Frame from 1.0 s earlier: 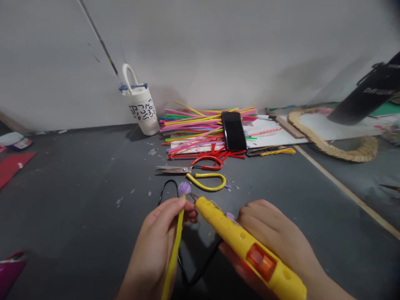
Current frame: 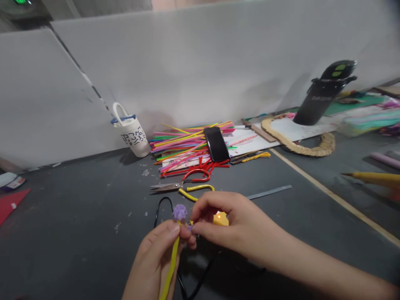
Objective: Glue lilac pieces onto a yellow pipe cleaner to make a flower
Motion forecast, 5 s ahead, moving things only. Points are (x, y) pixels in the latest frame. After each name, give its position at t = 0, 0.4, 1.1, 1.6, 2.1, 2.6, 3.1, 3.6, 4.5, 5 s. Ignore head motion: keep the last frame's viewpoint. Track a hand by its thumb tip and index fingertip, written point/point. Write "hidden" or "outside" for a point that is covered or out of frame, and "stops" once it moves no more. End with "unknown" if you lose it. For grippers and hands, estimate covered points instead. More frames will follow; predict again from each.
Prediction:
small lilac piece: (190, 227) (185, 217) (182, 219) (183, 219) hidden hidden hidden hidden hidden hidden
left hand: (182, 223)/(187, 237) (181, 222)/(184, 224) (180, 223)/(182, 230) (183, 222)/(185, 236) (179, 224)/(182, 234) (182, 222)/(181, 235) (188, 225)/(188, 232) (185, 223)/(186, 230) (189, 227)/(189, 235) (189, 226)/(188, 238)
right hand: (197, 226)/(194, 229) (197, 217)/(196, 225) (188, 215)/(190, 226) (189, 215)/(191, 223) (187, 218)/(185, 226) (186, 222)/(186, 227) (185, 219)/(185, 225) (188, 218)/(186, 227) (187, 220)/(186, 227) (187, 222)/(186, 228)

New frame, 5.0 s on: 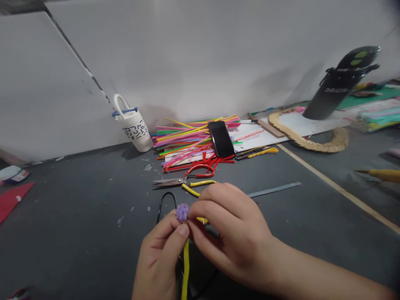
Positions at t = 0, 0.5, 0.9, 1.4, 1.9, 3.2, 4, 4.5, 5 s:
yellow pipe cleaner with lilac flower head: (186, 242) (183, 242) (185, 243) (183, 241) (185, 241) (180, 228) stops
left hand: (193, 223)/(193, 235) (192, 224)/(190, 239) (191, 222)/(196, 228) (189, 224)/(191, 231) (190, 223)/(192, 226) (184, 211)/(184, 222) (182, 219)/(181, 215) (179, 214)/(178, 215) (190, 223)/(182, 219)
right hand: (192, 219)/(191, 225) (191, 219)/(190, 225) (193, 216)/(190, 223) (193, 217)/(190, 221) (192, 217)/(191, 223) (173, 242)/(182, 250) (182, 238)/(195, 257) (182, 241)/(195, 256) (181, 240)/(193, 252)

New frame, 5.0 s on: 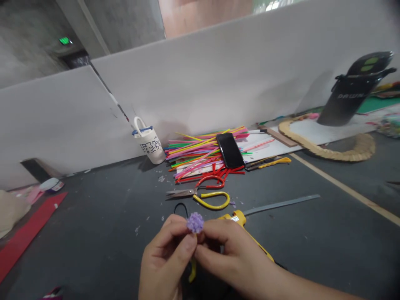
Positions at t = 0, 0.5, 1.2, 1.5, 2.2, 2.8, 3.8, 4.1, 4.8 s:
yellow pipe cleaner with lilac flower head: (194, 238) (193, 247) (200, 255) (200, 254) (196, 252) (198, 250) (191, 235) (196, 237) (194, 237)
left hand: (201, 231)/(194, 228) (197, 231)/(198, 240) (202, 233)/(202, 249) (201, 232)/(201, 248) (199, 236)/(201, 238) (201, 233)/(200, 233) (189, 230)/(194, 231) (193, 234)/(198, 238) (195, 226)/(198, 230)
right hand: (193, 248)/(205, 260) (205, 231)/(200, 239) (202, 229)/(200, 237) (202, 228)/(200, 235) (202, 230)/(202, 240) (204, 228)/(198, 221) (206, 234)/(198, 231) (190, 246)/(193, 238) (188, 241)/(196, 254)

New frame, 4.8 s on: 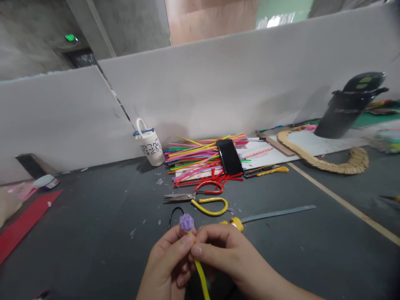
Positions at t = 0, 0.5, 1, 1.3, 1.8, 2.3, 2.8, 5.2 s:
yellow pipe cleaner with lilac flower head: (193, 243) (191, 247) (183, 237) (183, 234) (189, 237) (194, 243) (200, 248) (204, 252)
small lilac piece: (231, 210) (231, 210) (231, 210) (231, 210) (231, 202) (225, 208) (210, 223) hidden
left hand: (194, 233)/(197, 236) (192, 227)/(187, 228) (183, 223)/(179, 231) (181, 221)/(179, 228) (192, 221)/(189, 221) (198, 230)/(200, 239) (204, 235)/(206, 237) unknown
right hand: (187, 249)/(194, 261) (190, 235)/(195, 240) (242, 217)/(236, 223) (246, 212)/(238, 216) (228, 204)/(229, 204) (212, 222)/(213, 224) (212, 230)/(212, 239) (233, 263)/(212, 254)

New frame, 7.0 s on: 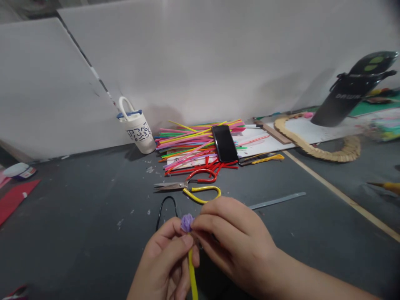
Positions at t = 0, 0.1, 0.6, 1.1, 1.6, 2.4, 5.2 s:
yellow pipe cleaner with lilac flower head: (190, 252) (190, 251) (191, 252) (190, 250) (190, 252) (192, 245) (211, 201)
left hand: (193, 231)/(193, 247) (193, 229)/(193, 247) (195, 229)/(193, 245) (192, 227)/(194, 240) (192, 225)/(193, 247) (201, 228)/(195, 249) (218, 190)/(213, 190)
right hand: (198, 228)/(193, 230) (198, 227)/(191, 229) (198, 228)/(193, 232) (198, 227)/(193, 230) (198, 228)/(194, 230) (201, 233)/(196, 237) (212, 213)/(222, 220)

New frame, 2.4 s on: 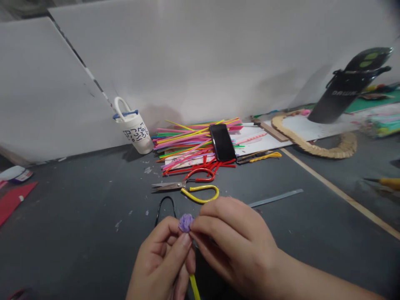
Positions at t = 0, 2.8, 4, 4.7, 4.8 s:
yellow pipe cleaner with lilac flower head: (188, 246) (206, 201) (211, 208) (189, 214) (185, 220)
yellow hot glue gun: (210, 229) (210, 229) (210, 229) (218, 221) (216, 221)
left hand: (197, 228)/(192, 249) (212, 190)/(209, 190) (214, 189)/(209, 189) (185, 185)/(185, 195) (182, 190)/(182, 199)
right hand: (197, 234)/(193, 237) (207, 213)/(218, 220) (224, 193)/(209, 196) (222, 232)/(228, 234) (225, 232)/(226, 234)

